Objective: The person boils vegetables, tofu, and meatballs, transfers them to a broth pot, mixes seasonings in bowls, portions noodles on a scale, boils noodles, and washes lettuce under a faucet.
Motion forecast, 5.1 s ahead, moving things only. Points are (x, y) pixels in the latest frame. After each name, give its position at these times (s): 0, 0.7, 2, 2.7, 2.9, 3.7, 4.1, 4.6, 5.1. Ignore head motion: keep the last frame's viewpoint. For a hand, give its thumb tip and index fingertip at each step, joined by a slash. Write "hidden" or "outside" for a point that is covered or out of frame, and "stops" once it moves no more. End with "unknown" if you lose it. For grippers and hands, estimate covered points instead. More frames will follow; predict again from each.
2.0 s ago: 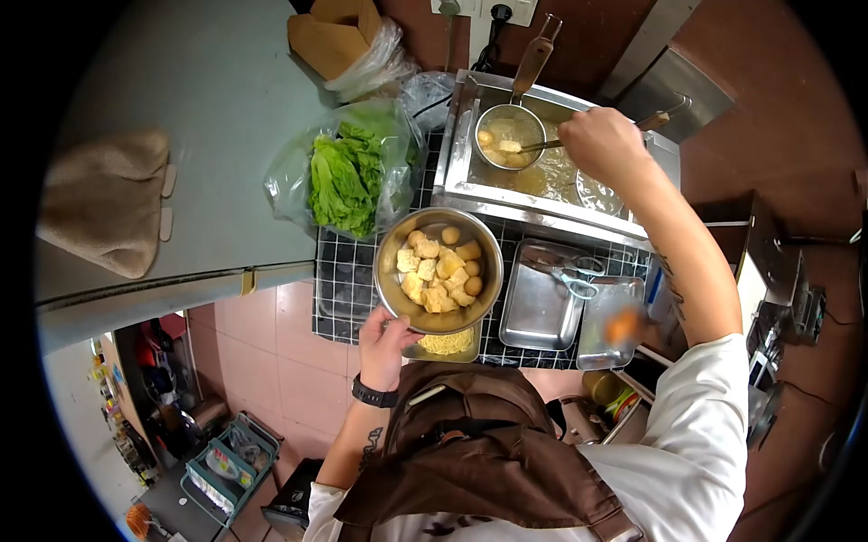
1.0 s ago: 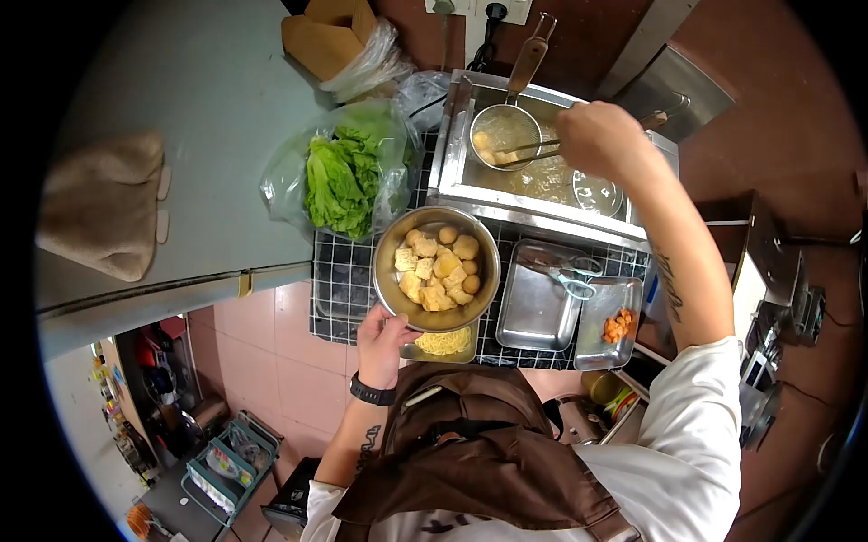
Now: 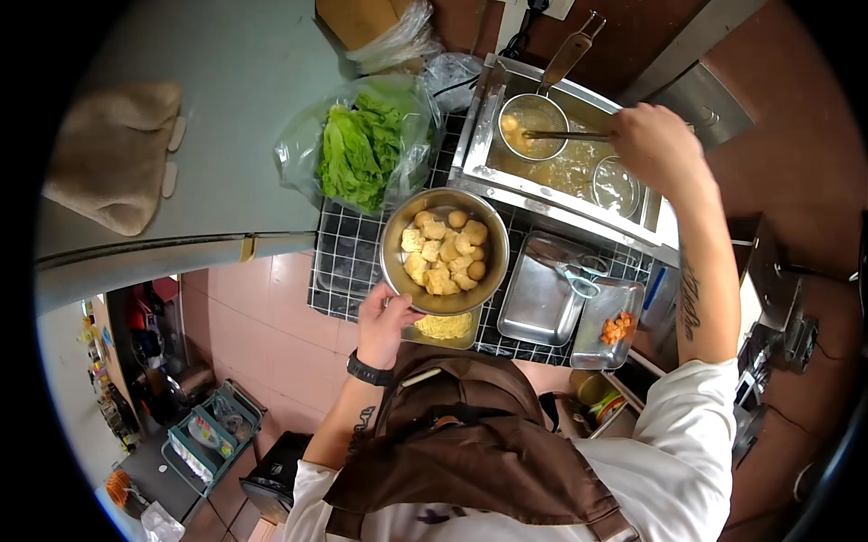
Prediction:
stainless steel mixing bowl: (443, 251) (439, 250) (425, 264) (424, 272) (414, 288) (239, 392) (168, 392) (116, 358) (94, 323)
long metal tongs: (572, 135) (542, 222) hidden (615, 252) (675, 256) (238, 368) (151, 341) (88, 294) (81, 280)
left hand: (404, 293)/(405, 296) (401, 295)/(401, 294) (388, 308)/(389, 308) (391, 319)/(391, 317) (384, 334)/(384, 331) (247, 419)/(250, 423) (180, 417)/(181, 417) (121, 375)/(121, 374) (96, 336)/(96, 336)
right hand: (627, 136)/(627, 142) (626, 238)/(628, 239) (603, 223)/(597, 206) (683, 290)/(683, 280) (701, 308)/(701, 298) (256, 387)/(252, 368) (158, 351)/(157, 340) (89, 292)/(89, 285) (81, 270)/(80, 268)

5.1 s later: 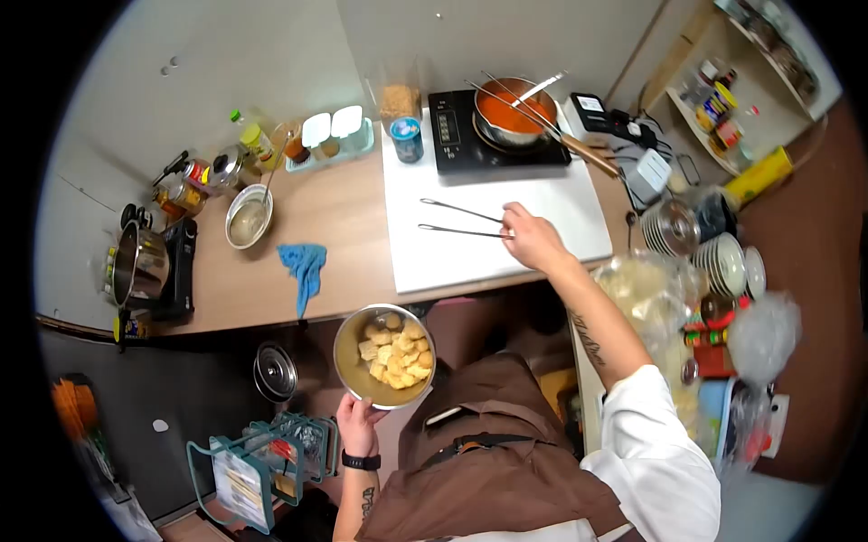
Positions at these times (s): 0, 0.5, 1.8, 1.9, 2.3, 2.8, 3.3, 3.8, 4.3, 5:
stainless steel mixing bowl: (384, 355) (361, 287) (349, 278) (348, 278) (347, 265) (376, 232) (422, 210) (470, 132) (474, 122) (466, 126)
long metal tongs: (468, 220) (448, 102) (402, 121) (401, 121) (458, 90) (578, 93) (589, 106) (533, 115) (504, 102) (512, 85)
thin metal tongs: (515, 103) (515, 103) (515, 103) (515, 103) (515, 103) (572, 105) (579, 109) (569, 76) stops
left hand: (366, 396)/(367, 394) (359, 324)/(354, 316) (339, 311)/(338, 306) (339, 313)/(337, 308) (337, 299)/(335, 294) (357, 263)/(358, 257) (397, 232)/(398, 231) (436, 152)/(434, 154) (446, 140)/(442, 146) (438, 146)/(435, 152)
right hand: (507, 232)/(510, 227) (447, 124)/(448, 120) (434, 125)/(436, 116) (434, 125)/(436, 117) (487, 106)/(493, 92) (592, 110)/(596, 105) (605, 125)/(610, 120) (577, 115)/(568, 104) (536, 103)/(536, 103) (547, 82)/(544, 80)

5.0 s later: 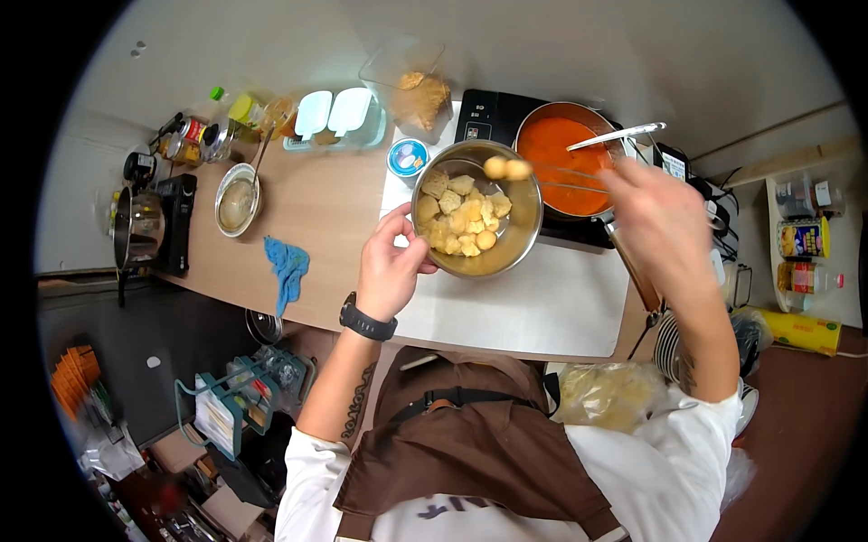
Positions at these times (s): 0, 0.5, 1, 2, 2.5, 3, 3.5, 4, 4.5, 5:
long metal tongs: (567, 178) (615, 207) (518, 225) (614, 195) (523, 214) (621, 196) (541, 210) (598, 200) (537, 215) (624, 194)
right hand: (628, 200)/(624, 192) (655, 227)/(649, 212) (567, 230)/(572, 233) (650, 213)/(649, 200) (568, 236)/(569, 226) (660, 226)/(661, 215) (588, 225)/(588, 216) (649, 226)/(646, 218) (585, 226)/(585, 226) (665, 216)/(665, 208)

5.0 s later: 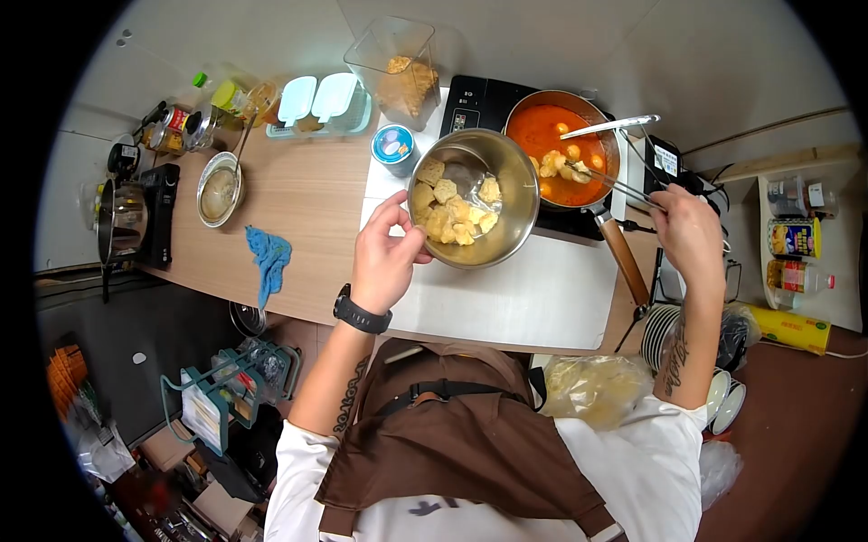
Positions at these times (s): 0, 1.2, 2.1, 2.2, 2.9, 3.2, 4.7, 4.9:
long metal tongs: (620, 187) (562, 195) (519, 190) (504, 175) (564, 200) (511, 211) (528, 223) (575, 205)
right hand: (662, 212)/(662, 203) (613, 230)/(611, 216) (573, 203)/(573, 200) (561, 198)/(560, 192) (615, 227)/(618, 219) (552, 226)/(554, 217) (588, 235)/(591, 234) (632, 231)/(629, 216)

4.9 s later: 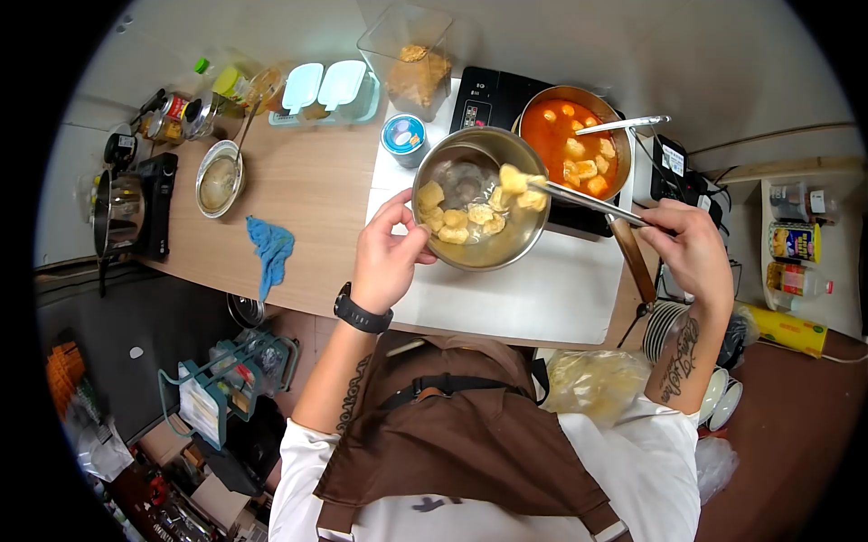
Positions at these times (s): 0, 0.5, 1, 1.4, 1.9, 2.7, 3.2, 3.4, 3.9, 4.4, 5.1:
stainless steel mixing bowl: (480, 198) (485, 196) (485, 201) (443, 216) (287, 228) (189, 240) (182, 228) stops
long metal tongs: (593, 203) (639, 180) (529, 221) (629, 185) (607, 193) (479, 279) (490, 210) (426, 160) (401, 122) (421, 133) (421, 133)
left hand: (422, 227)/(413, 234) (427, 225)/(419, 231) (427, 229)/(419, 235) (385, 248)/(381, 252) (268, 277)/(269, 281) (187, 265)/(192, 260) (223, 287)/(227, 285) (255, 307)/(254, 305) (267, 325)/(266, 323) (320, 336)/(319, 332) (452, 350)/(450, 345)
right hand: (648, 232)/(645, 217) (676, 214)/(679, 200) (591, 234)/(588, 231) (671, 222)/(676, 206) (630, 249)/(638, 220) (476, 345)/(493, 318) (456, 269)/(477, 256) (408, 211)/(422, 193) (390, 172)/(398, 143) (423, 446)/(426, 429) (717, 405)/(719, 407)

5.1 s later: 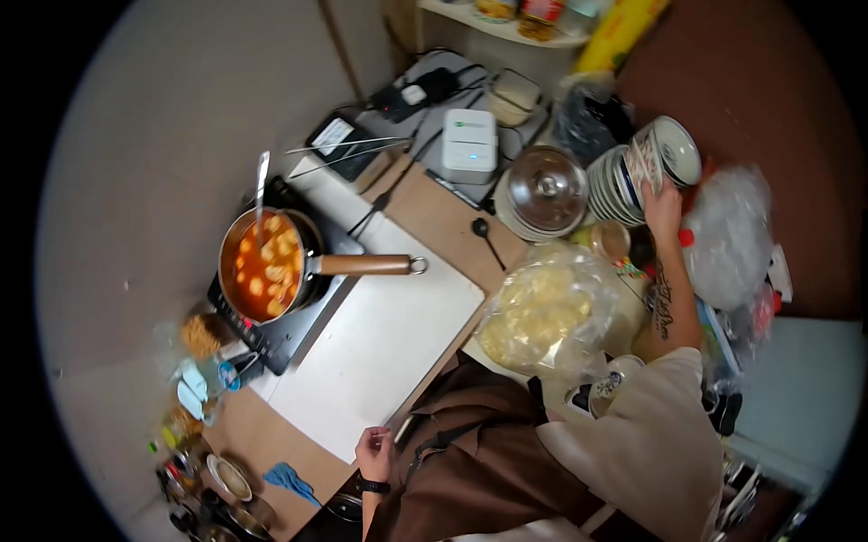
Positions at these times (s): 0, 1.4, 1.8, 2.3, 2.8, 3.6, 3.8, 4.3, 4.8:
blue-patterned ceramic bowl: (667, 153) (282, 468) (277, 476) stops
blue-patterned ceramic bowl: (646, 165) (295, 468) (263, 461) (247, 454) stops
clear plastic tub of orange sauce: (186, 417) (186, 417) (186, 417) (186, 420) (234, 511) (270, 483) (269, 480) (260, 471) (257, 477)
round clear plastic lid: hidden (181, 417) (181, 417) (195, 470) (220, 530) (297, 445) stops
small black spoon: hidden hidden hidden hidden hidden (259, 491) (253, 497) (265, 476) (266, 443)
blue cleaning cloth: (289, 480) (289, 480) (289, 480) (267, 499) (274, 501) stops
left hand: (388, 435)/(386, 432) (275, 500)/(278, 487) (284, 508)/(273, 500) (274, 509)/(265, 509) (238, 512)/(214, 509) (269, 489)/(243, 479) (268, 487)/(242, 476) (262, 484)/(235, 474) (263, 488)/(235, 481)
right hand: (648, 183)/(654, 179) (326, 491)/(311, 492) (286, 480)/(264, 472) (186, 438)/(171, 418) (230, 531)/(206, 518) (268, 491)/(262, 487) (260, 496)/(259, 496) (268, 469)/(268, 472) (277, 441)/(273, 442)

